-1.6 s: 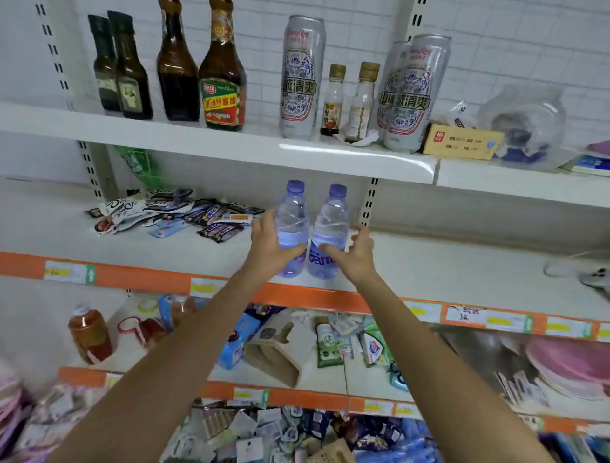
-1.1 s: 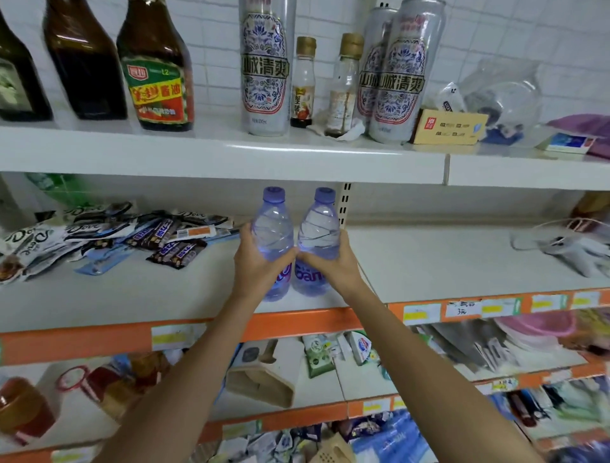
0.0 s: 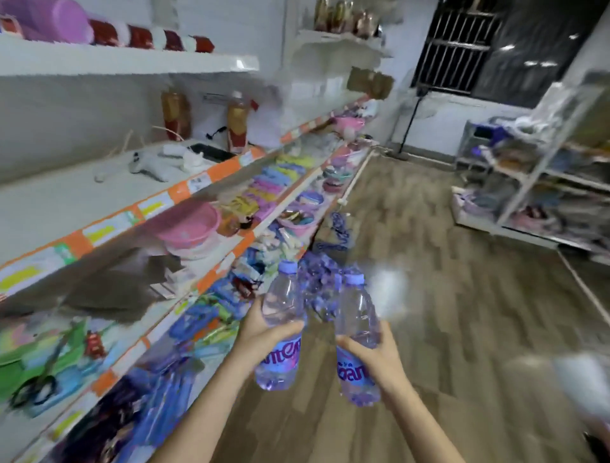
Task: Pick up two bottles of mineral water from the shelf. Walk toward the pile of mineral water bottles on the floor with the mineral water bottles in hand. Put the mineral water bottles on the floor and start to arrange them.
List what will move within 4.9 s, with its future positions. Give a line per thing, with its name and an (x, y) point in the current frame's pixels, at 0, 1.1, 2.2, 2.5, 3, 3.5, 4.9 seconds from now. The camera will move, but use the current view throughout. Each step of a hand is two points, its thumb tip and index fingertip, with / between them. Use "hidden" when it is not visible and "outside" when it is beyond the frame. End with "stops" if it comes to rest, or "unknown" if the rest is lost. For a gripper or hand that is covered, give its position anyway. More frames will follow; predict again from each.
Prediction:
Ganten water bottle: (281, 327) (449, 218) (447, 191) (448, 189) (419, 199) (402, 224) (346, 304)
Ganten water bottle: (357, 339) (507, 251) (472, 202) (464, 192) (420, 200) (392, 217) (348, 297)
left hand: (304, 330)/(285, 308) (462, 224)/(448, 216) (455, 191)/(436, 196) (453, 191)/(430, 194) (416, 203)/(401, 205) (399, 224)/(393, 235) (330, 290)/(324, 296)
right hand: (336, 344)/(353, 325) (495, 243)/(509, 245) (474, 196)/(472, 200) (469, 189)/(463, 187) (430, 192)/(417, 197) (397, 211)/(386, 216) (309, 278)/(310, 280)

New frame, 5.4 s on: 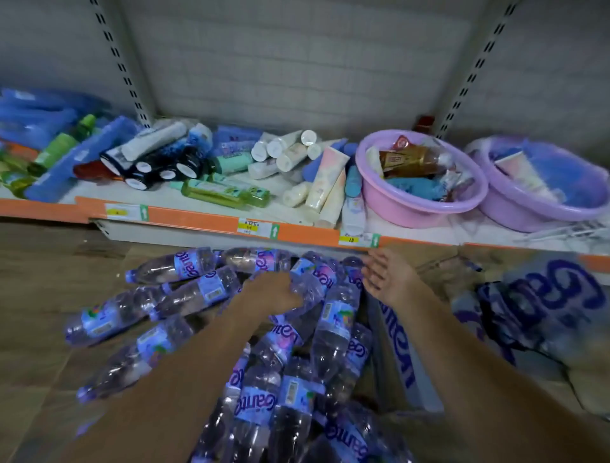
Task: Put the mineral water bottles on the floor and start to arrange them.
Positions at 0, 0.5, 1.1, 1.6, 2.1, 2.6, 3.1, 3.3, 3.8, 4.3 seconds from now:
Ganten water bottle: (310, 289) (316, 291) (305, 289) (305, 286) (317, 277) (314, 280) (307, 285) (312, 298) (314, 297) (328, 293)
Ganten water bottle: (352, 273) (352, 273) (348, 284) (348, 290) (348, 290) (349, 291) (355, 286) (348, 288) (356, 292) (349, 263)
left hand: (302, 298)/(291, 293) (306, 314)/(285, 286) (298, 306)/(288, 272) (292, 292)/(284, 271) (309, 281)/(311, 258) (299, 289)/(305, 266) (288, 289)/(294, 266) (297, 294)/(309, 277) (307, 278)/(323, 270) (308, 287)/(313, 268)
right hand: (374, 251)/(366, 254) (358, 272)/(355, 275) (336, 305)/(343, 307) (327, 321)/(336, 328) (320, 325)/(343, 328) (336, 320)/(349, 323) (362, 305)/(384, 288) (364, 294)/(366, 277) (371, 280)/(359, 270) (353, 263)/(349, 253)

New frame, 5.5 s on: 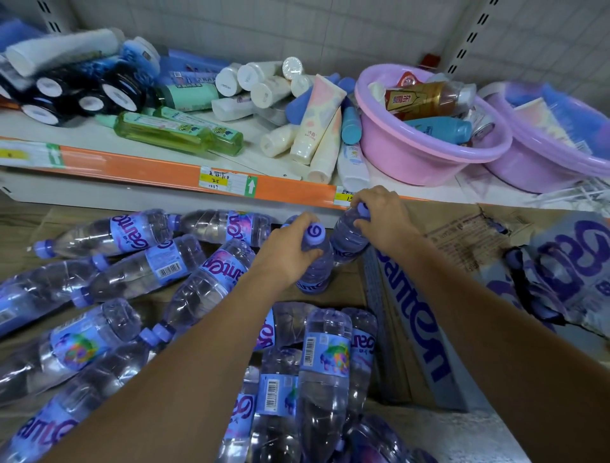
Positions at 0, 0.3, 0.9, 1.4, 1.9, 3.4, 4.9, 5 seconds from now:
Ganten water bottle: (315, 260) (312, 263) (318, 264) (318, 263) (315, 263) (309, 234) (313, 238) (314, 235)
Ganten water bottle: (350, 235) (353, 242) (355, 245) (360, 248) stops
Ganten water bottle: (289, 229) (289, 229) (289, 229) (281, 255) (284, 236) (281, 233) stops
left hand: (322, 251)/(319, 225) (320, 249)/(314, 226) (309, 252)/(309, 234) (264, 299)/(247, 284) (262, 237)/(254, 234) (298, 219)/(288, 208) (294, 201)/(278, 186) (299, 199)/(282, 184)
right hand: (360, 219)/(354, 205) (361, 217)/(352, 203) (358, 227)/(352, 204) (318, 255)/(321, 230) (310, 246)/(322, 229) (319, 228)/(328, 195) (315, 204)/(315, 190) (317, 202)/(316, 186)

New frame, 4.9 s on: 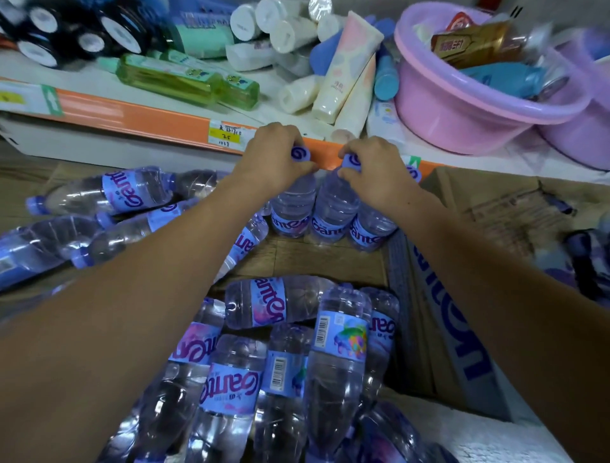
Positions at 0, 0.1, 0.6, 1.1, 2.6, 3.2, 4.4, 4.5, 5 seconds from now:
Ganten water bottle: (335, 202) (337, 199) (341, 185) stops
Ganten water bottle: (294, 196) (295, 193) (291, 183) stops
Ganten water bottle: (276, 302) (276, 302) (276, 302) (267, 300) (332, 254) (347, 248) (341, 241) stops
Ganten water bottle: (336, 365) (336, 365) (336, 365) (335, 356) (377, 243) (390, 251) (396, 247) stops
Ganten water bottle: (238, 246) (238, 246) (238, 246) (238, 246) (238, 246) (238, 246) (238, 246) (209, 246) (227, 254)
Ganten water bottle: (138, 232) (138, 232) (138, 232) (138, 232) (138, 232) (138, 232) (138, 232) (140, 232) (158, 231)
left hand: (315, 161)/(297, 144) (321, 159)/(302, 142) (271, 259)/(262, 243) (333, 298)/(349, 270) (357, 238)/(343, 212) (369, 227)/(363, 207) (152, 262)/(139, 252) (143, 257)/(129, 239) (98, 242)/(79, 250)
right hand: (339, 167)/(340, 151) (341, 164)/(341, 146) (360, 249)/(347, 239) (322, 448)/(312, 449) (365, 219)/(391, 209) (398, 235)/(408, 208) (210, 256)/(209, 248) (180, 273)/(172, 264) (145, 297)/(148, 284)

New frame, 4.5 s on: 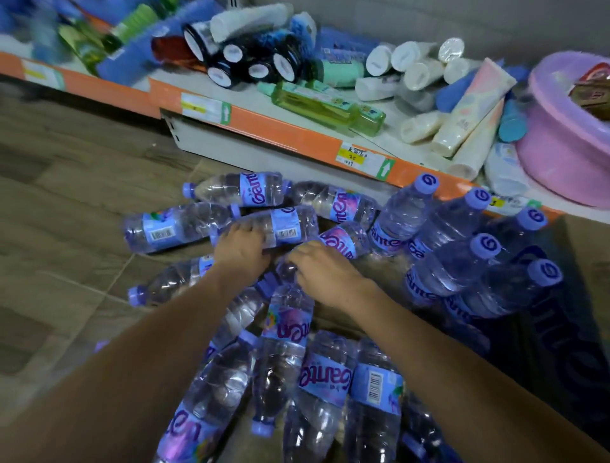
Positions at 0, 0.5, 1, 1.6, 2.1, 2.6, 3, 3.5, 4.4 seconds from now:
Ganten water bottle: (324, 250) (332, 261) (383, 256) (400, 255) stops
Ganten water bottle: (269, 227) (274, 229) (288, 218) (363, 234) (364, 233) (360, 230) stops
Ganten water bottle: (333, 203) (333, 203) (333, 203) (333, 203) (333, 203) (323, 200) (324, 203) (320, 199) (360, 186)
left hand: (266, 248)/(255, 231) (230, 228)/(212, 232) (253, 188)/(251, 187) (368, 215)/(385, 199) (388, 213)/(383, 184) (322, 217)/(321, 218) (322, 187)/(311, 197) (334, 186)/(317, 197) (351, 205)/(361, 167)
right hand: (300, 269)/(291, 259) (263, 282)/(263, 271) (374, 224)/(383, 218) (405, 229)/(421, 221) (405, 241)/(420, 211) (403, 238)/(418, 211) (403, 244)/(417, 226) (402, 241)/(420, 223) (402, 239)/(415, 219)

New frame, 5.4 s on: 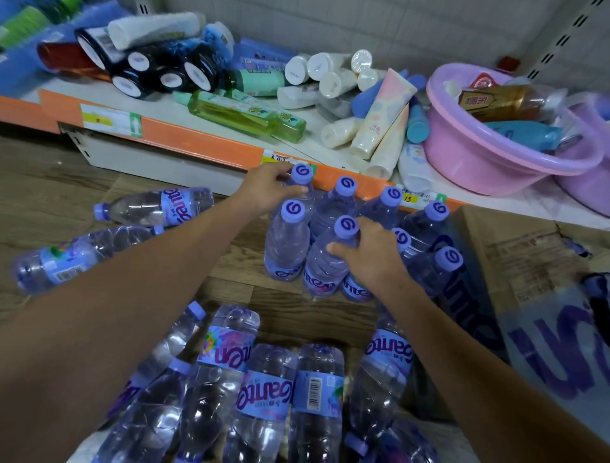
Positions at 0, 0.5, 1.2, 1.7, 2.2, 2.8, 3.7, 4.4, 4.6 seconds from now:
Ganten water bottle: (316, 403) (316, 403) (316, 403) (316, 403) (306, 400) (322, 312) (356, 294) stops
Ganten water bottle: (379, 377) (379, 377) (379, 377) (379, 377) (370, 360) (401, 339) (412, 328) (409, 320) (411, 321)
left hand: (308, 188)/(303, 172) (292, 262)/(276, 220) (291, 251)/(284, 215) (275, 329)/(266, 311) outside (369, 348)/(363, 304) (390, 318)/(392, 275) (393, 323)/(385, 276) (394, 332)/(392, 283)
right hand: (328, 239)/(345, 225) (320, 254)/(346, 231) (327, 254)/(344, 223) (373, 344)/(366, 306) (375, 403)/(348, 369) (393, 362)/(403, 326) (410, 337)/(436, 299) (413, 328)/(447, 300) (416, 329)/(450, 301)

